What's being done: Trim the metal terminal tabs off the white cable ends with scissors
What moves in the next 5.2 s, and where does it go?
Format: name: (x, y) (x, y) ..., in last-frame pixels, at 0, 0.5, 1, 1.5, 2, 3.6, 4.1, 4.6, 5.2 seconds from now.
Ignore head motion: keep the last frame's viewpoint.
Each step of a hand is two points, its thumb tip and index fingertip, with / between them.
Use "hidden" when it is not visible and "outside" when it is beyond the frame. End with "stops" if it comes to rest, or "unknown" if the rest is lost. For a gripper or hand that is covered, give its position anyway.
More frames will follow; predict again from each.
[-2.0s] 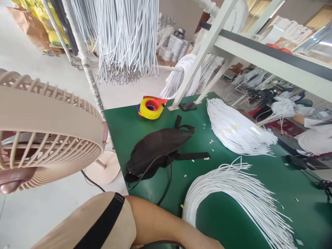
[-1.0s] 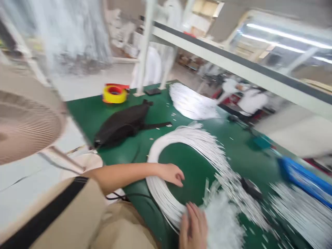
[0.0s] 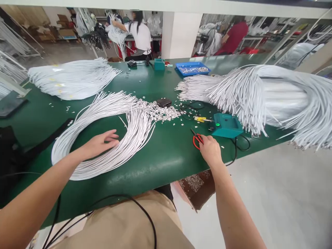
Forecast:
red-handled scissors: (197, 140) (187, 124) (167, 102) (192, 106) (168, 128) (162, 132) (165, 130) (170, 132) (163, 134)
large curved bundle of white cables: (61, 149) (61, 149) (61, 149) (61, 149) (61, 149) (61, 149) (66, 147) (65, 139) (62, 148)
handful of white cables: hidden hidden hidden hidden hidden hidden hidden (93, 140) (115, 153)
black power adapter: (164, 102) (164, 102) (163, 102) (188, 107) stops
brown cardboard scrap box: (197, 188) (197, 188) (197, 188) (197, 188) hidden (207, 184) (186, 183) stops
left hand: (118, 140)/(116, 130) (113, 119)/(111, 115) (112, 117)/(110, 113) (113, 117)/(110, 114) (125, 102)/(126, 102) unknown
right hand: (202, 142)/(201, 136) (182, 126)/(185, 127) (163, 106)/(170, 101) (187, 102)/(194, 100) (163, 126)/(169, 127) (230, 182)/(228, 178) (171, 135)/(166, 129) (176, 137)/(173, 132) (156, 132)/(164, 137)

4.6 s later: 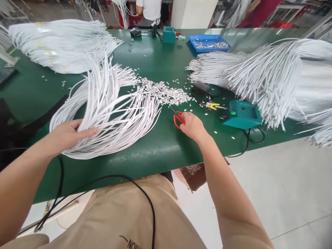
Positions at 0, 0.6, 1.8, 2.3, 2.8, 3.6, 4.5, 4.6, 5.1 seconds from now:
red-handled scissors: (178, 118) (171, 120) (154, 129) (135, 118) (133, 128) (153, 88) (145, 97) (145, 97) (143, 105)
large curved bundle of white cables: (61, 118) (59, 128) (65, 117) stops
handful of white cables: (93, 121) (118, 137) (95, 112) (89, 118) (14, 99) (127, 104) (123, 101) (123, 101) (118, 100)
left hand: (99, 129)/(94, 128) (129, 140)/(119, 120) (101, 105)/(102, 98) (92, 101)/(90, 105) outside/(22, 63) (138, 99)/(137, 99) (134, 97)/(128, 99) (134, 97)/(128, 99) (128, 95)/(120, 96)
right hand: (185, 124)/(182, 119) (164, 117)/(172, 124) (142, 125)/(149, 128) (118, 117)/(117, 112) (129, 131)/(130, 128) (143, 76)/(144, 88) (132, 92)/(133, 93) (132, 92)/(133, 94) (132, 99)/(134, 102)

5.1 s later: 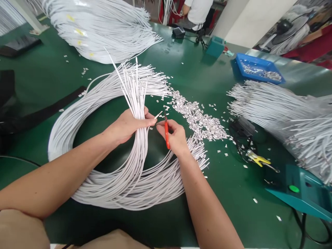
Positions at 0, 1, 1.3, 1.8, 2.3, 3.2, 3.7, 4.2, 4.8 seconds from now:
red-handled scissors: (167, 131) (164, 128) (163, 129) (166, 130) (176, 128) (172, 124) (173, 124) (174, 124) (166, 127)
left hand: (156, 122)/(144, 119) (156, 121)/(149, 118) (154, 123)/(146, 119) (157, 121)/(150, 118) (158, 123)/(150, 118) (157, 125)/(151, 121) (157, 125)/(151, 122) (158, 126)/(151, 121) (155, 125)/(148, 119)
right hand: (158, 125)/(158, 127) (160, 127)/(165, 134) (162, 127)/(167, 136) (163, 129)/(169, 135) (163, 122)/(166, 126) (161, 120)/(159, 120) (161, 119)/(161, 122) (163, 119)/(162, 121) (153, 123)/(157, 124)

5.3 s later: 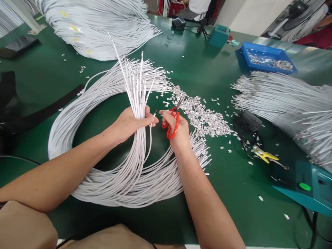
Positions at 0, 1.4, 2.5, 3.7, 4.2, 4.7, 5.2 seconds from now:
red-handled scissors: (173, 120) (163, 124) (166, 126) (176, 123) (177, 121) (176, 121) (187, 116)
left hand: (156, 119)/(148, 115) (151, 108)/(149, 108) (155, 115)/(147, 113) (158, 119)/(149, 117) (160, 123)/(149, 121) (159, 124)/(146, 118) (158, 123)/(158, 117)
right hand: (163, 112)/(164, 120) (149, 118)/(153, 126) (160, 123)/(165, 128) (163, 119)/(165, 123) (162, 118)/(162, 117) (162, 113)/(165, 121) (178, 107)/(178, 108)

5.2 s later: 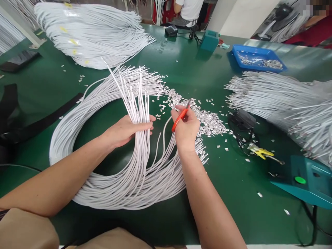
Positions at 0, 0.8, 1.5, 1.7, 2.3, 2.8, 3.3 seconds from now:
red-handled scissors: (181, 117) (170, 123) (165, 123) (163, 123) (161, 129) (161, 128) (175, 122)
left hand: (154, 125)/(154, 120) (151, 118)/(144, 118) (154, 126)/(143, 121) (154, 126)/(145, 122) (153, 122)/(146, 121) (152, 122)/(144, 119) (154, 126)/(148, 123)
right hand: (172, 110)/(173, 110) (155, 117)/(156, 121) (150, 119)/(152, 121) (151, 118)/(154, 120) (156, 127)/(165, 134) (159, 126)/(165, 133) (161, 117)/(156, 116)

